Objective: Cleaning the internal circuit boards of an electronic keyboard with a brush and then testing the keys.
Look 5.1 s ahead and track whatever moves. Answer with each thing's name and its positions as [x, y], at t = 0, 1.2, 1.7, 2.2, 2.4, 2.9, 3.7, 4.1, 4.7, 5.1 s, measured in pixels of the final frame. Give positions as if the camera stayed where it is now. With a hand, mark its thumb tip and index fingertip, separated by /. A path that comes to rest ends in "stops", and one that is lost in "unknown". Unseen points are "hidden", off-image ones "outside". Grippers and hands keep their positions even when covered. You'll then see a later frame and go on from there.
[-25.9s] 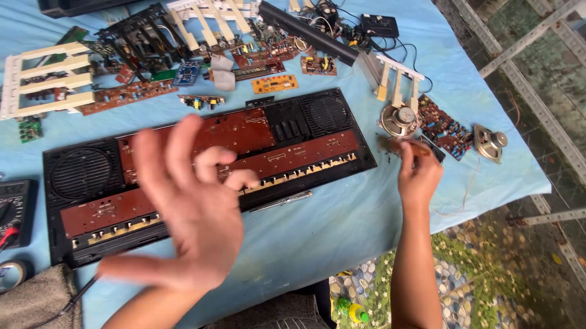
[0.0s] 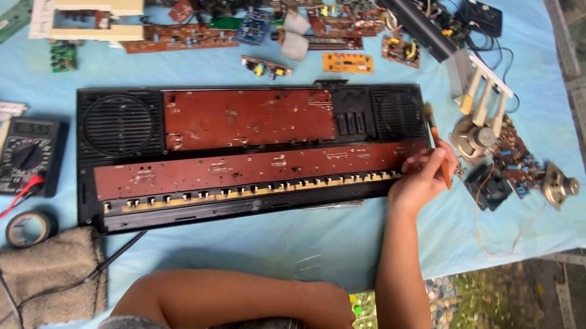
orange-handled paintbrush: [439, 146] [314, 118] [187, 123] [386, 109] [464, 109] [459, 207] [447, 199] stops
right hand: [443, 152]/[438, 148] [308, 116]/[300, 120] [180, 124]/[173, 127] [382, 109]/[380, 112] [463, 108]/[458, 111] [451, 213]/[457, 202] [356, 185]/[361, 167] [302, 169]/[304, 152] [307, 168]/[307, 153] [318, 161]/[305, 153]

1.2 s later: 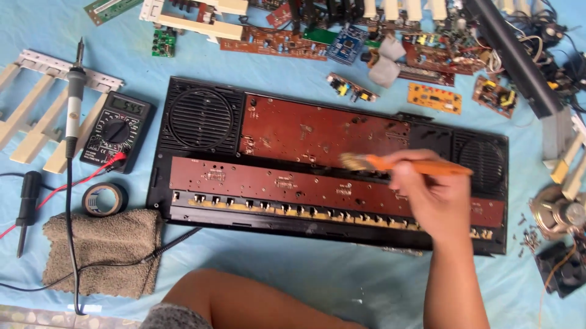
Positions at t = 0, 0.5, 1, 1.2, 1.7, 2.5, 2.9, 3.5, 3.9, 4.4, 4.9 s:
orange-handled paintbrush: [403, 165] [271, 141] [475, 167] [575, 192] [529, 292] [516, 278] stops
right hand: [398, 163]/[385, 162] [265, 142]/[257, 142] [472, 166]/[465, 167] [574, 190]/[565, 191] [518, 295]/[527, 284] [424, 242]/[436, 226] [366, 207]/[372, 190] [370, 206]/[374, 191] [385, 204]/[373, 192] stops

